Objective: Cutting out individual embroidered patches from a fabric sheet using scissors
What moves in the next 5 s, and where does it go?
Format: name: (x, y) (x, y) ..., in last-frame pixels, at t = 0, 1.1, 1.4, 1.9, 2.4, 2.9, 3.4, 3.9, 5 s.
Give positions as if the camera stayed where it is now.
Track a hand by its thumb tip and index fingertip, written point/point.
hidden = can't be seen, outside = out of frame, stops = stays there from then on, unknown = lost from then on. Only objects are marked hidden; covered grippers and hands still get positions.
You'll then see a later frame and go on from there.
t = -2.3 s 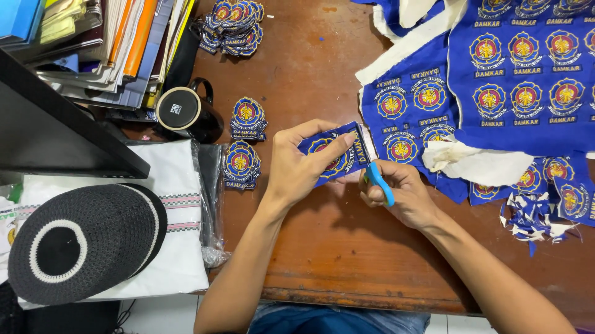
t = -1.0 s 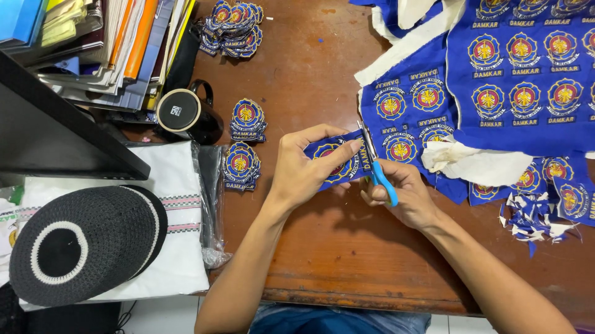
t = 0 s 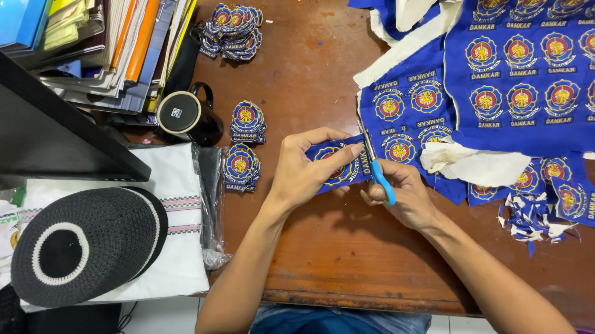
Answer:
blue embroidered DAMKAR patch: (338, 162) (315, 135) (318, 114) (334, 117) (341, 121) (341, 123) stops
left hand: (357, 151)/(355, 144) (336, 135)/(325, 117) (339, 132)/(328, 122) (350, 140)/(339, 123) (353, 141)/(343, 124) (354, 142)/(343, 120) stops
right hand: (365, 187)/(372, 190) (353, 179)/(361, 173) (354, 182)/(367, 180) (360, 199)/(357, 186) (362, 200)/(360, 190) (365, 204)/(362, 191) (363, 205)/(362, 194) (366, 203)/(365, 195) (360, 197)/(364, 193)

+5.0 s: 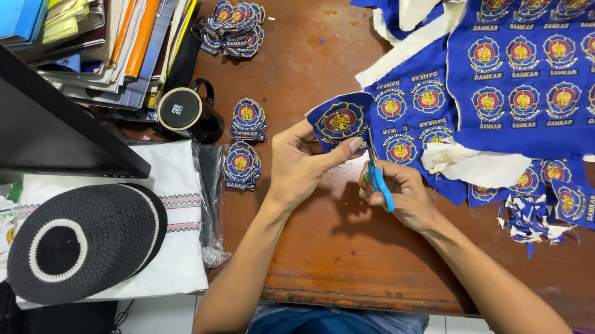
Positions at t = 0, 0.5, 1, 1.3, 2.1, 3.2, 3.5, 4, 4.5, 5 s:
blue embroidered DAMKAR patch: (341, 123) (342, 124) (344, 126) (342, 125) (350, 117) (366, 115) (371, 120) stops
left hand: (359, 144)/(348, 120) (361, 146)/(349, 122) (363, 147)/(351, 123) (361, 147)/(351, 122) (356, 136)/(345, 115) (345, 135)/(345, 114) (345, 143)/(349, 118) (346, 147)/(352, 119) stops

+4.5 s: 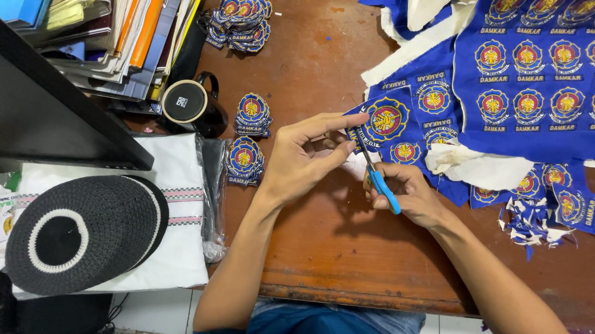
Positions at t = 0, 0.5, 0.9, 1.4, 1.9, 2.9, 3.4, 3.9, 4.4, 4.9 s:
right hand: (370, 203)/(375, 196) (368, 202)/(374, 197) (366, 202)/(376, 196) (365, 202)/(375, 197) (364, 201)/(375, 197) (361, 198)/(373, 195) (361, 199)/(372, 196) (361, 199)/(372, 196) (360, 202)/(363, 201) (367, 208)/(364, 205)

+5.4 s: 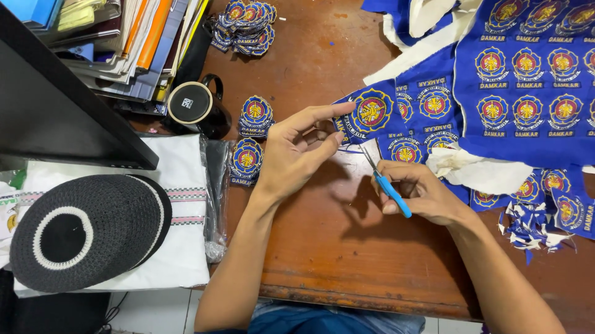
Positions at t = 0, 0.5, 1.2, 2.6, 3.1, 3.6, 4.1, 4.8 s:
blue embroidered DAMKAR patch: (368, 114) (384, 132) (384, 135) (383, 137) (387, 139) stops
left hand: (343, 134)/(349, 106) (357, 146)/(364, 123) (354, 156)/(363, 122) (353, 158)/(362, 121) (358, 159)/(367, 124) stops

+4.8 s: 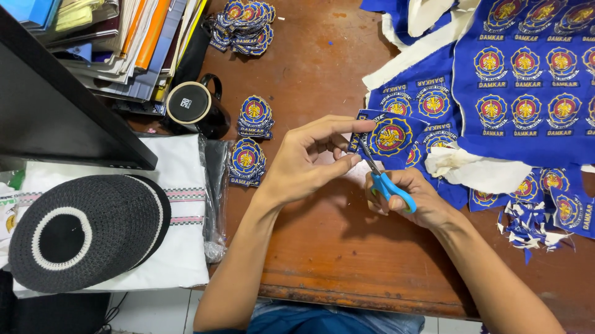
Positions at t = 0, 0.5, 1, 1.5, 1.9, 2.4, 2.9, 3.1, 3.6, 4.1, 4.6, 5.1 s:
blue embroidered DAMKAR patch: (387, 137) (385, 135) (388, 137) (385, 141) (384, 142) (385, 143) (387, 145) (386, 144) (386, 144) (385, 143) (387, 136) (382, 125)
left hand: (360, 160)/(367, 122) (358, 158)/(364, 121) (360, 159)/(367, 124) (357, 161)/(366, 125) (355, 163)/(364, 125) (356, 163)/(364, 127) (359, 165)/(367, 130) (357, 164)/(366, 128) (357, 163)/(366, 127) (357, 163)/(365, 127) (357, 161)/(364, 125) (352, 137)/(359, 115)
right hand: (389, 204)/(381, 208) (384, 202)/(379, 204) (383, 203)/(378, 203) (380, 204)/(377, 203) (376, 203)/(377, 201) (375, 204)/(377, 200) (376, 204)/(376, 202) (376, 203)/(379, 202) (374, 205)/(381, 203) (374, 204)/(382, 204) (381, 203)/(374, 207) (378, 210)/(372, 209)

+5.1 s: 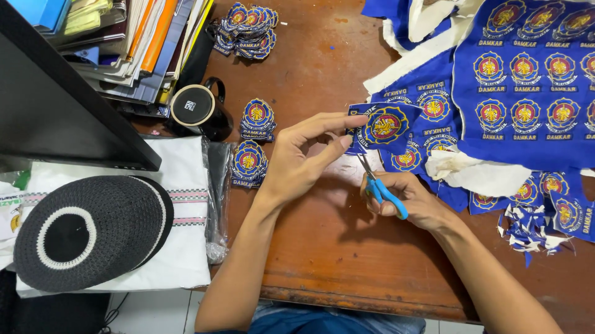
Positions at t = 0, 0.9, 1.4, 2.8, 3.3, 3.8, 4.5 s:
blue-handled scissors: (373, 181) (376, 174) (380, 172) (382, 171) (382, 169) (377, 183) (389, 182)
blue embroidered DAMKAR patch: (382, 127) (378, 110) (390, 117) (393, 124) (392, 125) (372, 111) (385, 126)
left hand: (353, 139)/(360, 118) (355, 135)/(359, 120) (362, 139)/(367, 125) (367, 146)/(369, 121) (368, 145)/(368, 121) (346, 131)/(346, 106) (367, 151)/(363, 112)
right hand: (378, 211)/(373, 211) (375, 204)/(375, 205) (375, 201)/(376, 202) (375, 198)/(380, 200) (375, 194)/(380, 198) (381, 213)/(383, 209) (397, 211)/(394, 209)

